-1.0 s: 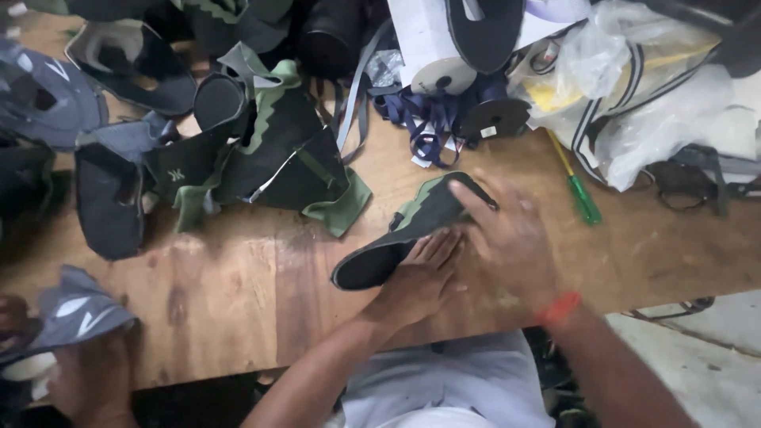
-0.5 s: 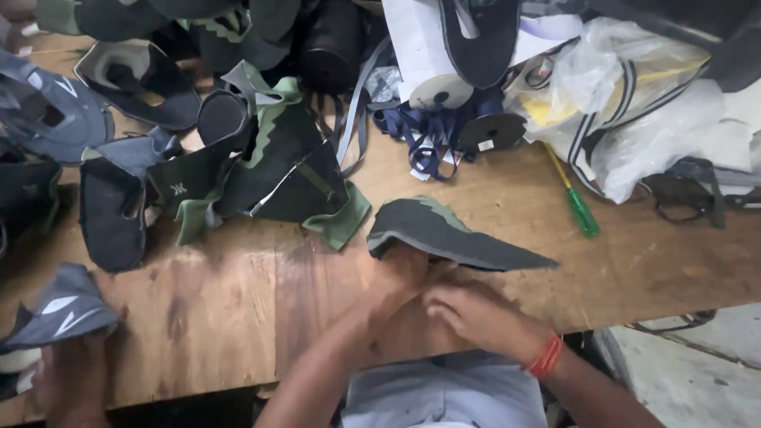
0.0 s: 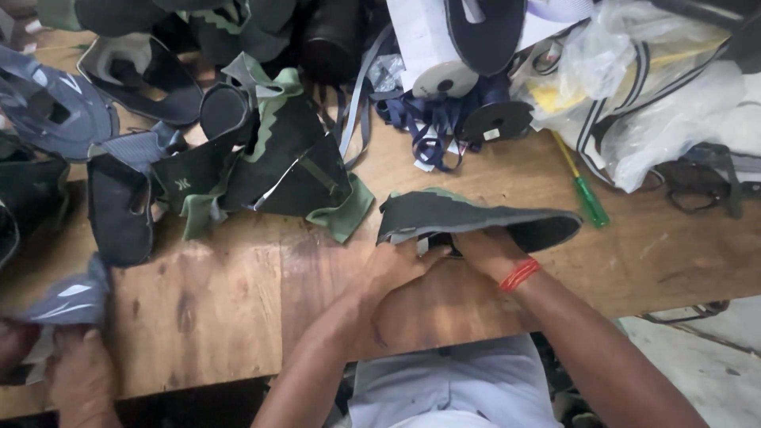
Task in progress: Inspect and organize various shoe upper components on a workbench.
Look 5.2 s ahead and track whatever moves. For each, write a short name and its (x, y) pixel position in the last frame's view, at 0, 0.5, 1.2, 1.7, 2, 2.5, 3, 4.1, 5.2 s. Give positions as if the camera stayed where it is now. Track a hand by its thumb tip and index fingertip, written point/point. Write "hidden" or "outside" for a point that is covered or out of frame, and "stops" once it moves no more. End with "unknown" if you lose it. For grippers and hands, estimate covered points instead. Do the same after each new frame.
black shoe upper with green trim: (464, 219) (469, 219) (470, 226) (470, 227) (471, 232) (485, 225) (466, 235) (595, 303) hidden
black shoe upper with green trim and white lining: (274, 122) (274, 122) (274, 122) (274, 122) (274, 122) (274, 122) (274, 122) (274, 122) (334, 49)
left hand: (445, 252)/(432, 217) (432, 221)/(444, 207) (438, 257)/(431, 252) (426, 273)/(435, 242) (448, 289)/(435, 239) (466, 310)/(460, 250) (460, 329)/(443, 287) (525, 271)/(526, 244) (382, 81)/(347, 71)
right hand: (455, 229)/(449, 215) (430, 234)/(439, 198) (468, 229)/(457, 211) (470, 245)/(462, 226) (464, 248)/(457, 224) (484, 250)/(463, 229) (438, 260)/(422, 247) (424, 341)/(402, 318) (460, 297)/(464, 271)

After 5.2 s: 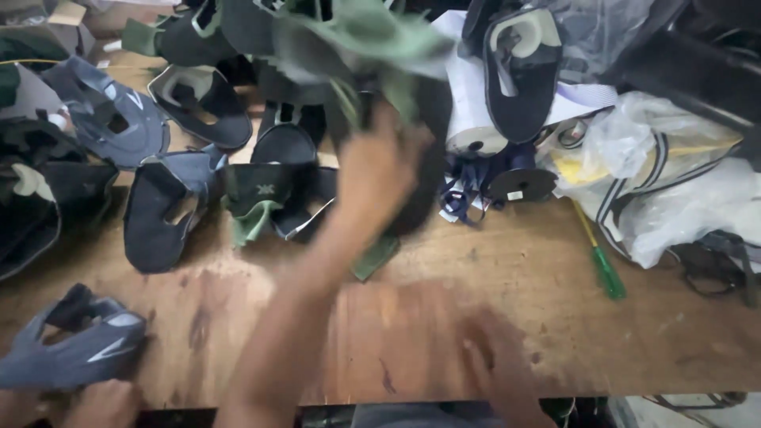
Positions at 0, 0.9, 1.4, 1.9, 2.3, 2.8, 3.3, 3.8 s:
black shoe upper with green trim and white lining: (386, 107) (472, 311) (443, 260) (461, 246) (474, 254) (480, 256) (483, 261) (480, 237)
left hand: (422, 136)/(392, 124) (432, 200)/(436, 187) (447, 297)/(453, 279) (451, 293)/(444, 266) (453, 294)/(447, 274) (454, 292)/(454, 277) (475, 300)/(469, 274) (475, 295)/(469, 263)
right hand: (470, 344)/(476, 318) (519, 298)/(503, 260) (499, 286)/(492, 267) (484, 287)/(480, 268) (481, 280)/(488, 271) (486, 275)/(487, 274) (483, 278)/(482, 276) (481, 256)/(478, 257)

